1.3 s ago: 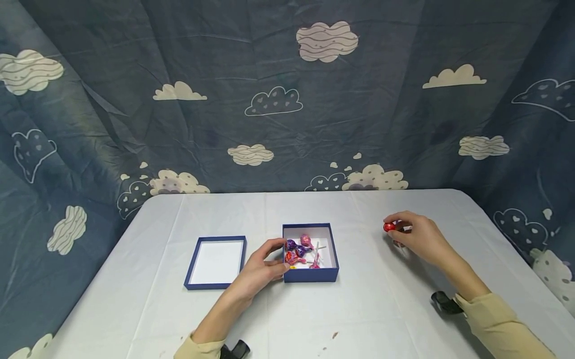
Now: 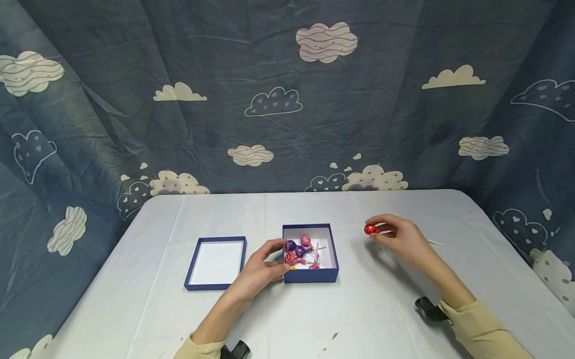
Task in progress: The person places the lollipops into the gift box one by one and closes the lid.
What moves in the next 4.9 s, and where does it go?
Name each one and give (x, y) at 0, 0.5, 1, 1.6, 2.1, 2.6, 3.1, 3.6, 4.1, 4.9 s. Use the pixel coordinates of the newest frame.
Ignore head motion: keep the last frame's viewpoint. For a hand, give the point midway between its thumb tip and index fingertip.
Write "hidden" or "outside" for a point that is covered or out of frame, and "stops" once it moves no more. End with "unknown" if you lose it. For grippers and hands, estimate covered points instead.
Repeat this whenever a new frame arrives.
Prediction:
red lollipop: (370, 229) (357, 231) (335, 233) (308, 242) (303, 244) (302, 253) (302, 256) (305, 266) stops
right hand: (375, 230) (363, 231) (341, 234) (316, 243) (309, 245) (309, 253) (309, 256) (309, 253) (314, 246) (348, 238)

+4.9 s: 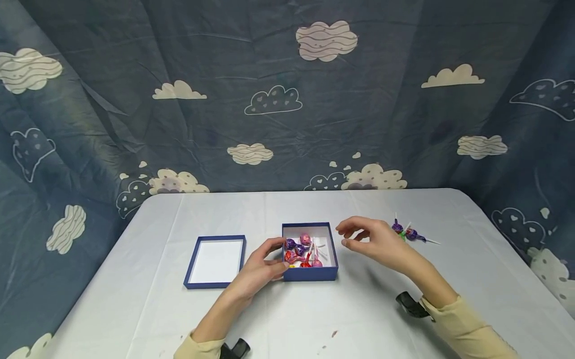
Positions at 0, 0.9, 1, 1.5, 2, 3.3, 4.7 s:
purple lollipop: (411, 234) (411, 234) (411, 234) (411, 234) (411, 234) (408, 232) (363, 232)
right hand: (347, 237) (398, 231) (402, 230) (417, 228) (417, 231) (413, 232) (369, 234)

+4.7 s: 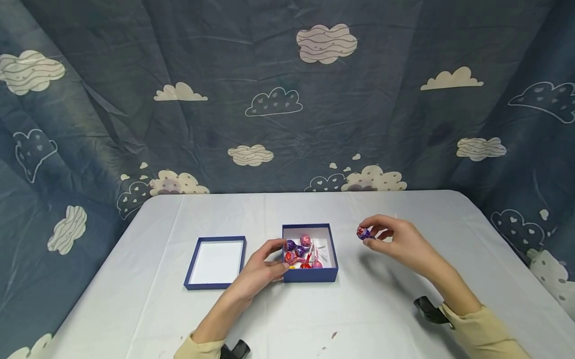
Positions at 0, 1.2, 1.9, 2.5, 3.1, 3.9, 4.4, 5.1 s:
purple lollipop: (363, 232) (313, 238) (300, 244) (301, 254) (300, 261) stops
right hand: (369, 235) (319, 239) (305, 244) (309, 255) (308, 253) (318, 239) (338, 232) (367, 233)

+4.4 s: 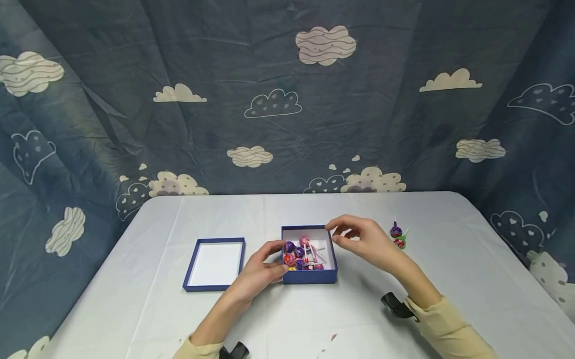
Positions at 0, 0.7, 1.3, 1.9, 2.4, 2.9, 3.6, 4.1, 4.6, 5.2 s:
green and red lollipop: (400, 242) (400, 242) (400, 242) (399, 242) (398, 242) (395, 239) (386, 239) (375, 238) (357, 236) (327, 235)
right hand: (337, 233) (367, 234) (399, 235) (405, 240) (403, 241) (400, 240) (390, 241) (380, 241) (362, 238) (332, 237)

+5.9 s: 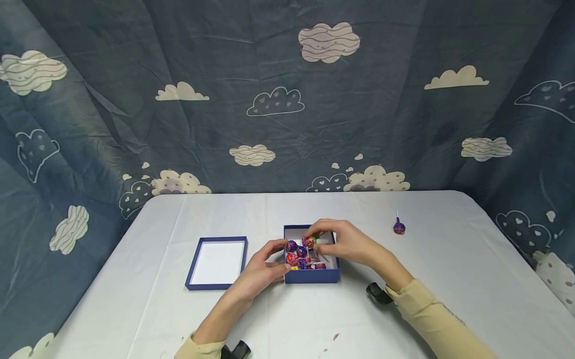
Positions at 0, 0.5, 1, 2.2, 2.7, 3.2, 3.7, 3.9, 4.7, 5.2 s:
green and red lollipop: (309, 242) (311, 248) (312, 252) (317, 258) stops
right hand: (317, 242) (319, 247) (318, 252) (338, 238) (363, 236) (388, 234) (404, 229) stops

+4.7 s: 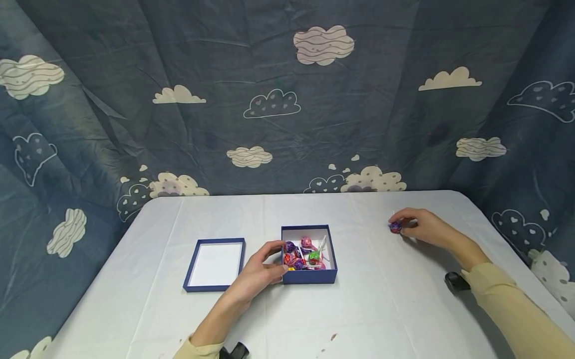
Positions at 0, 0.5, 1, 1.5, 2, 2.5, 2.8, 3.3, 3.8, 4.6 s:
purple lollipop: (395, 227) (394, 227) (391, 224) (384, 223) (375, 228) (367, 231) (359, 233) (340, 236) (321, 238) (304, 244)
right hand: (402, 226) (400, 226) (396, 224) (389, 224) (379, 229) (371, 233) (364, 233) (346, 238) (327, 240) (310, 244)

